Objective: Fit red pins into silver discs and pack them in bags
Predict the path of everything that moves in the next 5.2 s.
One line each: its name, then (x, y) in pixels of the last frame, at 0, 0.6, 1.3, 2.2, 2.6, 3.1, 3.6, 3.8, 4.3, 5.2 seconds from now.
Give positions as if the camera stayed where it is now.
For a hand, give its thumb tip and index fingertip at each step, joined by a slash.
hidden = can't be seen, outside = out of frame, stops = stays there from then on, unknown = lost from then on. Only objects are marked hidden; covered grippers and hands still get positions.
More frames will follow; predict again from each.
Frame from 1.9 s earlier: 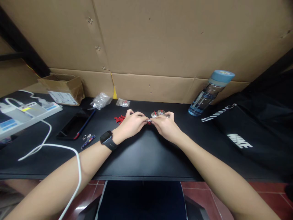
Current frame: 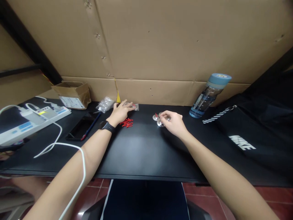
small clear plastic bag: hidden hidden (65, 100) (148, 131) stops
silver disc with red pin: (160, 123) (159, 123) (160, 123) (160, 123) (152, 125) (152, 127) (148, 126) (148, 126) (148, 125) (147, 120)
left hand: (127, 112)/(136, 110) (128, 109)/(130, 106) (91, 101)/(86, 93) (148, 132)/(148, 132) (150, 124)/(149, 112) (153, 125)/(151, 113) (147, 122)/(149, 123) (147, 122)/(148, 123) (147, 122)/(146, 124) (148, 117)/(146, 117)
right hand: (161, 117)/(159, 119) (160, 120)/(158, 123) (161, 121)/(159, 123) (163, 121)/(163, 122) (155, 121)/(155, 123) (151, 124)/(151, 124) (156, 121)/(152, 117) (155, 121)/(152, 119) (157, 119)/(154, 121) (152, 121)/(154, 120)

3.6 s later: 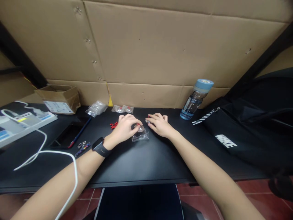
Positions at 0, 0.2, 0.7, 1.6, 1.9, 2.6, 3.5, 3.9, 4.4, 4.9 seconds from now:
silver disc with red pin: (148, 120) (148, 121) (148, 122) (143, 122) (143, 124) (144, 128) (143, 128) (144, 130) (144, 128) (146, 131)
left hand: (140, 126)/(142, 126) (140, 125)/(141, 126) (140, 126)/(139, 127) (141, 121)/(139, 121) (142, 123)/(140, 122) (141, 128)/(141, 125) (141, 129)/(141, 125) (141, 129)/(141, 125) (141, 130)/(139, 127) (139, 141)/(140, 129)
right hand: (149, 124)/(145, 120) (148, 124)/(145, 122) (150, 122)/(146, 124) (145, 124)/(147, 123) (143, 127)/(145, 125) (143, 131)/(141, 126) (143, 135)/(141, 126) (143, 138)/(142, 128) (145, 134)/(141, 125) (148, 138)/(142, 131)

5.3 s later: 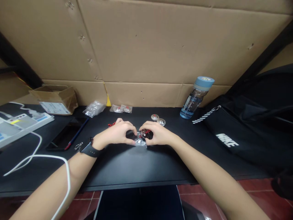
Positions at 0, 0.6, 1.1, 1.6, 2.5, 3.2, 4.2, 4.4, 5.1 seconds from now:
small clear plastic bag: (141, 141) (138, 143) (139, 142) (141, 138) (142, 134) (143, 134) (140, 135) stops
silver disc with red pin: (143, 133) (142, 133) (143, 132) (148, 126) (150, 122) (150, 129) (146, 131) (145, 133) (142, 135)
silver disc with red pin: (146, 133) (145, 133) (146, 132) (150, 126) (154, 122) (154, 129) (148, 131) (147, 133) (143, 134)
left hand: (137, 144)/(136, 137) (138, 141)/(141, 125) (138, 141)/(141, 126) (137, 139)/(139, 131) (137, 136)/(144, 131) (139, 137)/(144, 132) (138, 138)/(143, 131) stops
right hand: (147, 139)/(140, 133) (146, 139)/(141, 133) (146, 138)/(142, 133) (151, 131)/(148, 127) (153, 126)/(150, 122) (153, 134)/(150, 131) (147, 136)/(146, 130) (150, 136)/(145, 132) (145, 136)/(145, 131)

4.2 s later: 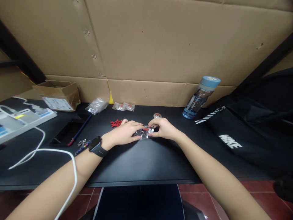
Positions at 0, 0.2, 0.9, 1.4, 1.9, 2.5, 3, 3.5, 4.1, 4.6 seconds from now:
small clear plastic bag: (143, 133) (143, 133) (143, 133) (142, 133) (142, 133) (141, 133) (143, 131) (146, 131) (144, 124) (144, 121)
silver disc with red pin: (148, 130) (148, 132) (144, 133) (143, 133) (143, 133) (141, 133) (142, 132) hidden hidden hidden
silver disc with red pin: (151, 130) (150, 132) (146, 132) (144, 132) (144, 132) (143, 133) (143, 131) hidden hidden hidden
left hand: (141, 137)/(146, 130) (141, 137)/(145, 130) (141, 138)/(146, 130) (143, 136)/(145, 131) (141, 138)/(145, 130) (142, 138)/(148, 131) (139, 135)/(143, 129) (144, 135)/(146, 131) (140, 120)/(143, 114) (141, 119)/(142, 113)
right hand: (149, 135)/(148, 129) (153, 134)/(147, 131) (148, 135)/(148, 130) (147, 135)/(149, 130) (147, 134)/(148, 131) (145, 133)/(148, 129) (145, 134)/(148, 129) (149, 132)/(147, 130) (149, 128)/(148, 121) (149, 121)/(149, 123)

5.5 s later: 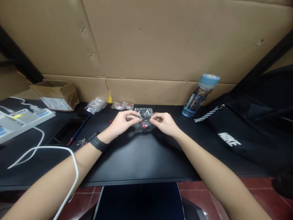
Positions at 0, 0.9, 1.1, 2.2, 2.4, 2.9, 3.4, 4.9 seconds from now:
small clear plastic bag: (143, 120) (143, 130) (143, 129) (146, 127) (145, 127) (144, 124) (142, 123) (117, 108)
left hand: (141, 120)/(140, 117) (139, 131)/(139, 131) (139, 131)/(137, 132) (141, 127)/(144, 124) (143, 132)/(145, 123) (139, 121)/(142, 121) (144, 128)/(145, 120) (115, 111)/(116, 110)
right hand: (150, 120)/(150, 122) (146, 134)/(146, 133) (148, 132)/(148, 133) (147, 132)/(143, 127) (147, 132)/(143, 125) (145, 129)/(143, 121) (146, 124)/(149, 110) (163, 122)/(163, 115)

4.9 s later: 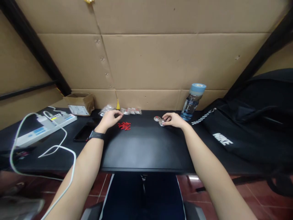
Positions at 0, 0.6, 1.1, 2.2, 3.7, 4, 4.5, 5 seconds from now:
silver disc: (162, 123) (162, 115) (159, 113) (146, 118) (145, 119) (145, 121) (145, 125) (145, 125)
small red pin: hidden hidden (130, 119) (147, 122) (147, 121) (148, 121) (147, 124) (145, 124)
left hand: (122, 115)/(123, 115) (129, 121)/(127, 123) (130, 118)/(130, 120) (147, 121)/(146, 122) (148, 126)/(148, 117) (147, 127)/(146, 120) (148, 125)/(147, 126) (146, 123)/(146, 125)
right hand: (163, 125)/(162, 119) (162, 119)/(163, 112) (159, 119)/(159, 112) (147, 125)/(149, 115) (148, 121)/(148, 120) (150, 120)/(150, 121) (147, 124)/(147, 125) (158, 119)/(156, 115)

